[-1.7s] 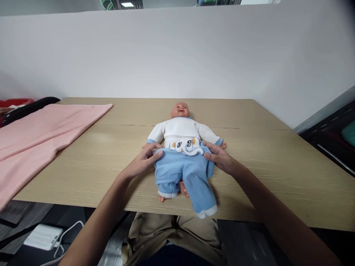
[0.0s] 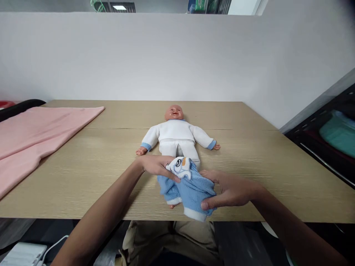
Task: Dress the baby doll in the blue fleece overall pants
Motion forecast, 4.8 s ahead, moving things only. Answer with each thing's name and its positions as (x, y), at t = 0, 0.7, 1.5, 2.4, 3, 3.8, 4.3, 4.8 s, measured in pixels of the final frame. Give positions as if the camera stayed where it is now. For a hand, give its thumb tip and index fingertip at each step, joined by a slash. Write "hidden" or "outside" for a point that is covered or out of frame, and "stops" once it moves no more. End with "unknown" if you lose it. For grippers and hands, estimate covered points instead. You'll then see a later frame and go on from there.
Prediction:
blue fleece overall pants: (188, 188) (189, 173) (197, 189) (189, 179) (186, 175) (182, 157) (182, 154) (182, 153)
left hand: (182, 186)/(182, 181) (191, 181)/(191, 175) (193, 186)/(193, 173) (196, 184)/(193, 176) (174, 180)/(169, 171) (169, 143)/(164, 145) (167, 139)/(164, 143) (159, 147)/(160, 146)

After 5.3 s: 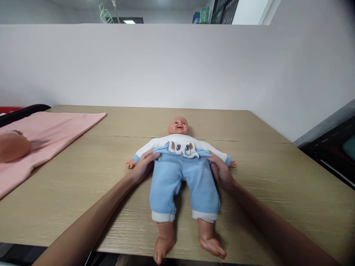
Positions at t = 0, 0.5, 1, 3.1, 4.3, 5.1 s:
blue fleece overall pants: (184, 173) (181, 166) (180, 171) (181, 173) (181, 177) (179, 176)
left hand: (161, 154)/(163, 155) (166, 144)/(164, 149) (161, 149)/(162, 149) unknown
right hand: (204, 154)/(199, 155) (192, 142)/(194, 144) unknown

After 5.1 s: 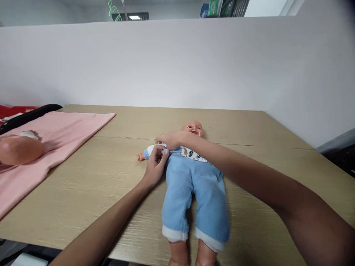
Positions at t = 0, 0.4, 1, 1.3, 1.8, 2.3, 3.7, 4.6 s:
blue fleece overall pants: (194, 185) (192, 180) (191, 169) (190, 172) (192, 177) (194, 181) (197, 180) (196, 183)
baby doll in white top with blue cuffs: (194, 163) (193, 161) (192, 153) (192, 154) (193, 157) (193, 158) stops
left hand: (169, 150)/(166, 151) (172, 148)/(169, 151) (166, 150)/(164, 148) (162, 139)/(159, 142) (168, 136)/(164, 138) unknown
right hand: (166, 149)/(158, 147) (164, 147)/(158, 148) (172, 131)/(162, 129) (174, 137)/(165, 137) (174, 133)/(172, 134) (178, 134)/(177, 134) unknown

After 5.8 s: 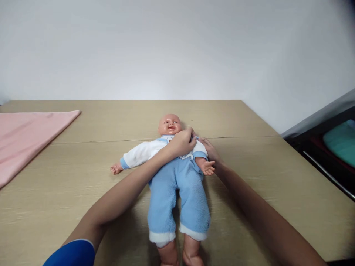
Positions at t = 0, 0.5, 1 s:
left hand: (195, 138)/(194, 138) (189, 137)/(193, 134) (181, 134)/(184, 130)

